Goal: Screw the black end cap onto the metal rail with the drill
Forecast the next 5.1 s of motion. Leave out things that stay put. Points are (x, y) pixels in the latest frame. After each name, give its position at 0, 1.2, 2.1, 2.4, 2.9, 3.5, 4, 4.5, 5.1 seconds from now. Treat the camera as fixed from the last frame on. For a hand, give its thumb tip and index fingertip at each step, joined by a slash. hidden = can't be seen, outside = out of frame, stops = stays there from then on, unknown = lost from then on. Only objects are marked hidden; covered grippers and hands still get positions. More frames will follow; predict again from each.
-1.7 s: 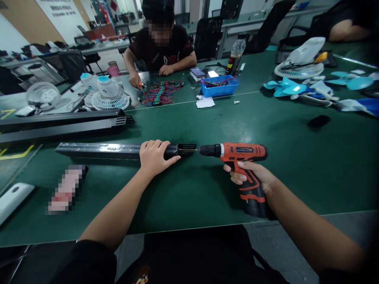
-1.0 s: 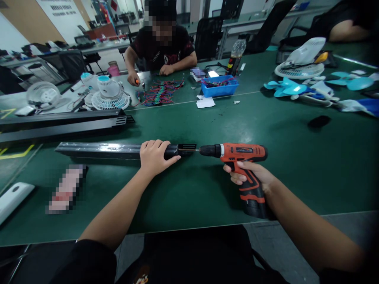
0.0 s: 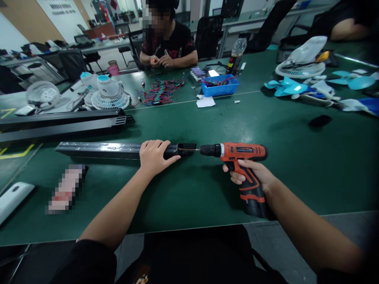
right hand: (235, 161)/(228, 167) (234, 158)/(228, 166) (235, 156)/(222, 162) (235, 160)/(225, 167) (237, 161)/(225, 167) (236, 162)/(229, 164) (235, 162)/(230, 165) (236, 162)/(228, 161) (234, 158)/(228, 156)

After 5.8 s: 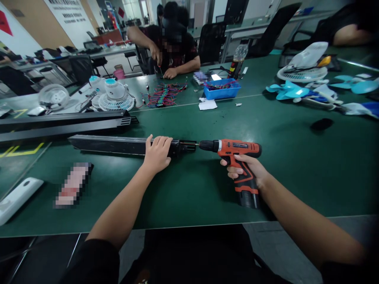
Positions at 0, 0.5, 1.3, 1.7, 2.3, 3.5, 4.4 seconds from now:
long metal rail with black end cap: (133, 145) (129, 145) (126, 145) stops
left hand: (165, 155)/(173, 140) (165, 152)/(171, 138) (164, 148)/(167, 136) (163, 148)/(166, 136) (164, 150)/(168, 136) (158, 147)/(163, 138) (162, 148)/(167, 137)
right hand: (232, 157)/(228, 157) (236, 155)/(227, 155) (236, 149)/(221, 152) (235, 148)/(216, 156) (236, 146)/(222, 153) (237, 146)/(224, 156) (236, 151)/(219, 152)

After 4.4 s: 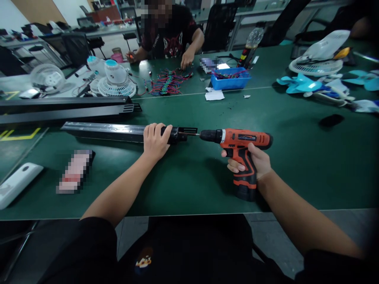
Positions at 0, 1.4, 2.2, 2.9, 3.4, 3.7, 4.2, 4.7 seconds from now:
right hand: (247, 143)/(227, 143) (237, 143)/(226, 145) (240, 142)/(223, 146) (240, 144)/(225, 146) (240, 145)/(225, 147) (241, 142)/(225, 148) (236, 148)/(225, 151) (243, 145)/(226, 146)

